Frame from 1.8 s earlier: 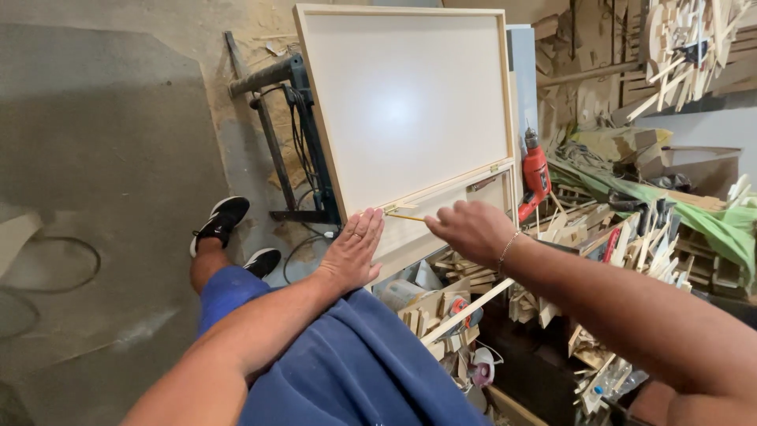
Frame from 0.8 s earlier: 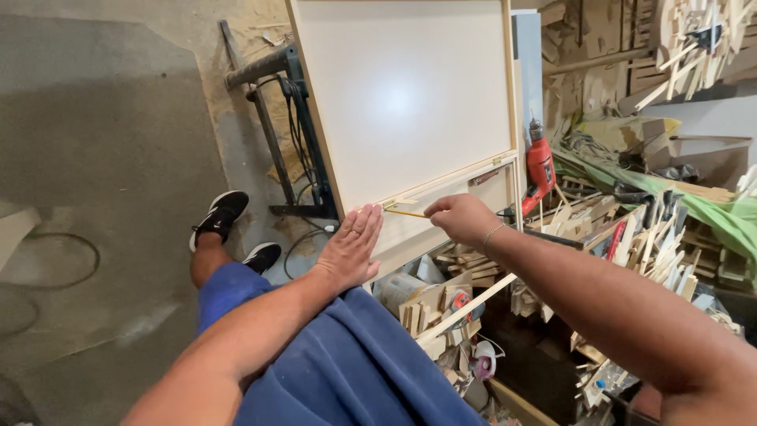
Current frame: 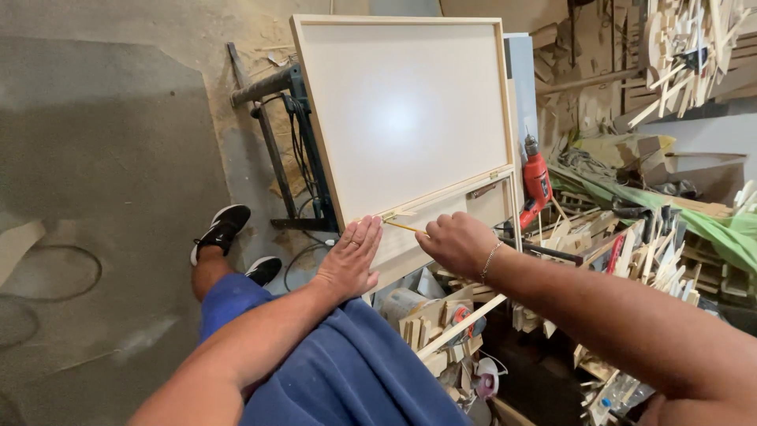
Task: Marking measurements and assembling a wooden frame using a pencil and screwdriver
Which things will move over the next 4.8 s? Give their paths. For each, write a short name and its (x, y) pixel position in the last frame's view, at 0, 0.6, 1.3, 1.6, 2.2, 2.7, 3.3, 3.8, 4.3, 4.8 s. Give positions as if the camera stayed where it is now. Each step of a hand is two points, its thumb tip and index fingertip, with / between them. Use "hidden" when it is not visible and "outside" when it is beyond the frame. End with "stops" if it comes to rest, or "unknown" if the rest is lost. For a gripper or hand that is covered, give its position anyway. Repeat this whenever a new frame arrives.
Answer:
yellow screwdriver: (419, 232) (428, 239) (369, 312) (367, 311) (361, 320) (437, 360) (419, 362) (422, 364) stops
shallow wooden box with hinged frame lid: (414, 154) (410, 154) (437, 180) (434, 182) (435, 173) (432, 169) (423, 177) stops
left hand: (376, 277)/(381, 229) (373, 278)/(381, 234) (344, 235)/(336, 218) (342, 233)/(334, 218) (346, 234)/(343, 222) (393, 230)/(396, 213) (388, 217)/(378, 213) (391, 218)/(383, 215) (402, 221)/(393, 216) (390, 224)/(391, 219)
right hand: (436, 245)/(427, 240) (431, 245)/(432, 238) (364, 326)/(366, 320) (362, 329)/(366, 324) (360, 334)/(363, 328) (420, 355)/(433, 362) (404, 355)/(398, 361) (406, 357)/(400, 364) stops

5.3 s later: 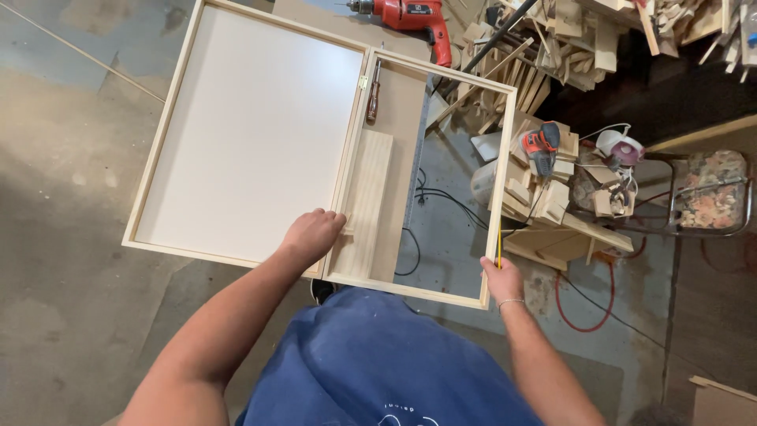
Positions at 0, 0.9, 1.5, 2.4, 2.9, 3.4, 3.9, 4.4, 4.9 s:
yellow screwdriver: (499, 252) (499, 250) (400, 264) (350, 211) (335, 221) (332, 219) (329, 219) (335, 219) (328, 223)
shallow wooden box with hinged frame lid: (325, 156) (317, 164) (303, 170) (290, 182) (292, 176) (297, 165) (297, 165) (300, 168) (302, 169)
left hand: (331, 231)/(333, 228) (351, 234)/(351, 231) (373, 275)/(362, 276) (329, 258)/(326, 252) (335, 239)/(329, 230) (338, 225)/(332, 226) stops
right hand: (481, 260)/(484, 267) (487, 261)/(487, 275) (407, 261)/(405, 255) (360, 199)/(362, 198) (334, 216)/(355, 216) (332, 222)/(338, 213) (335, 221)/(332, 214) (340, 210)/(345, 205) (335, 216)/(346, 205)

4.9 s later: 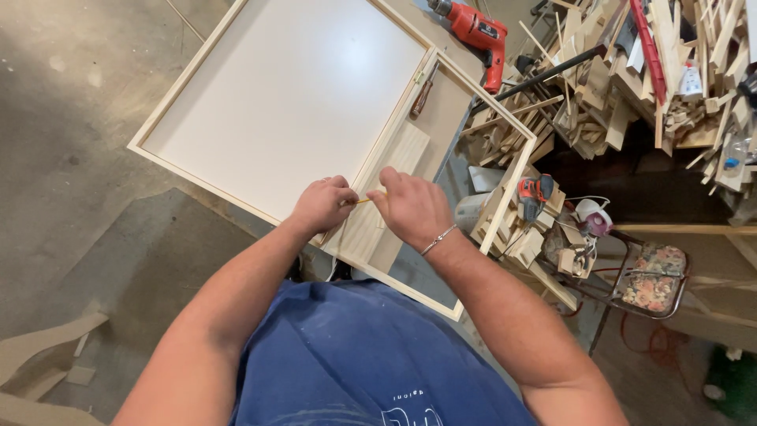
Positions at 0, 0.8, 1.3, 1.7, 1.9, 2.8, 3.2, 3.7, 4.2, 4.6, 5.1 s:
yellow screwdriver: (365, 200) (498, 222) (496, 268) (569, 258) (585, 221) (419, 210) (416, 216) (411, 215) (419, 215) (416, 221) (430, 223)
shallow wooden box with hinged frame lid: (337, 140) (351, 134) (358, 136) (379, 140) (358, 129) (294, 118) (303, 113) (297, 111) (287, 102) (311, 96) (316, 95)
left hand: (350, 209)/(351, 203) (363, 209)/(355, 202) (365, 213)/(357, 201) (329, 254)/(330, 245) (340, 265)/(337, 241) (280, 224)/(278, 232) (279, 229)/(276, 236) (204, 174)/(162, 174) (190, 156)/(132, 142) (331, 239)/(313, 229) (331, 238)/(314, 234)
right hand: (376, 195)/(388, 188) (499, 250)/(501, 237) (479, 277)/(470, 280) (547, 275)/(533, 276) (547, 258)/(522, 243) (411, 241)/(402, 239) (409, 246)/(400, 245) (405, 245)/(397, 243) (412, 245)/(405, 243) (410, 248)/(404, 250) (421, 247)/(416, 250)

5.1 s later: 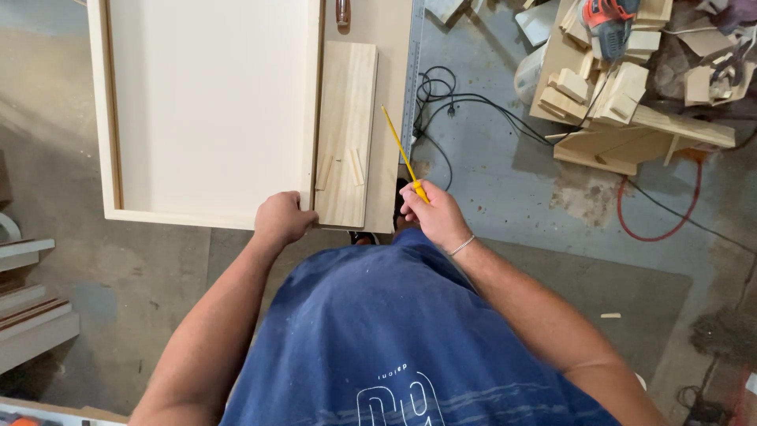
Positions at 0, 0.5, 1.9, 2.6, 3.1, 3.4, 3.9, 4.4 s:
yellow screwdriver: (407, 160) (416, 152) (423, 111) (391, 149) (313, 186) (308, 178) (306, 169) (317, 173)
shallow wooden box with hinged frame lid: (207, 85) (215, 70) (231, 70) (213, 85) (188, 95) (180, 100) (162, 89) (157, 77)
left hand: (315, 217)/(298, 219) (319, 197)/(302, 201) (320, 208)/(302, 209) (119, 192)/(109, 189) (99, 175)/(102, 156) (125, 220)/(110, 198) (103, 223)/(98, 222) (87, 220)/(78, 200)
right hand: (405, 193)/(402, 197) (415, 186)/(414, 191) (430, 143)/(424, 130) (388, 170)/(385, 186) (312, 208)/(319, 226) (302, 202)/(308, 202) (292, 196)/(318, 198) (310, 199)/(320, 214)

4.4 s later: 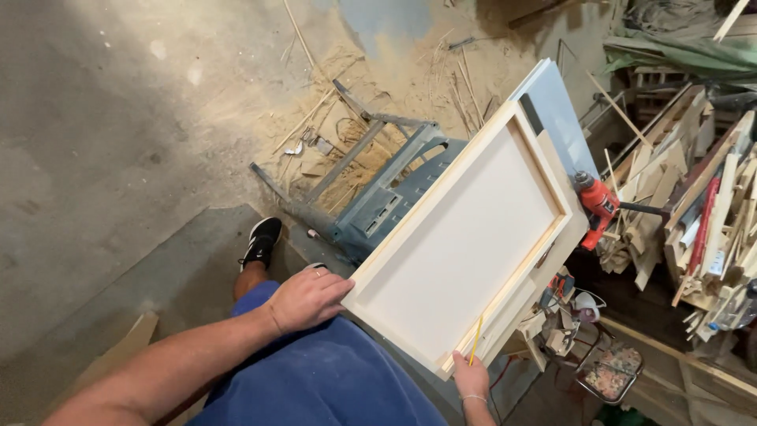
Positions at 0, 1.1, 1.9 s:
yellow screwdriver: (475, 341) (459, 358) (492, 392)
shallow wooden box with hinged frame lid: (461, 237) (469, 238) (500, 275)
left hand: (346, 306)/(352, 285) (343, 306)/(360, 272) (416, 366)/(426, 347)
right hand: (456, 352)/(461, 369) (441, 366)/(442, 367) (484, 418)/(485, 393)

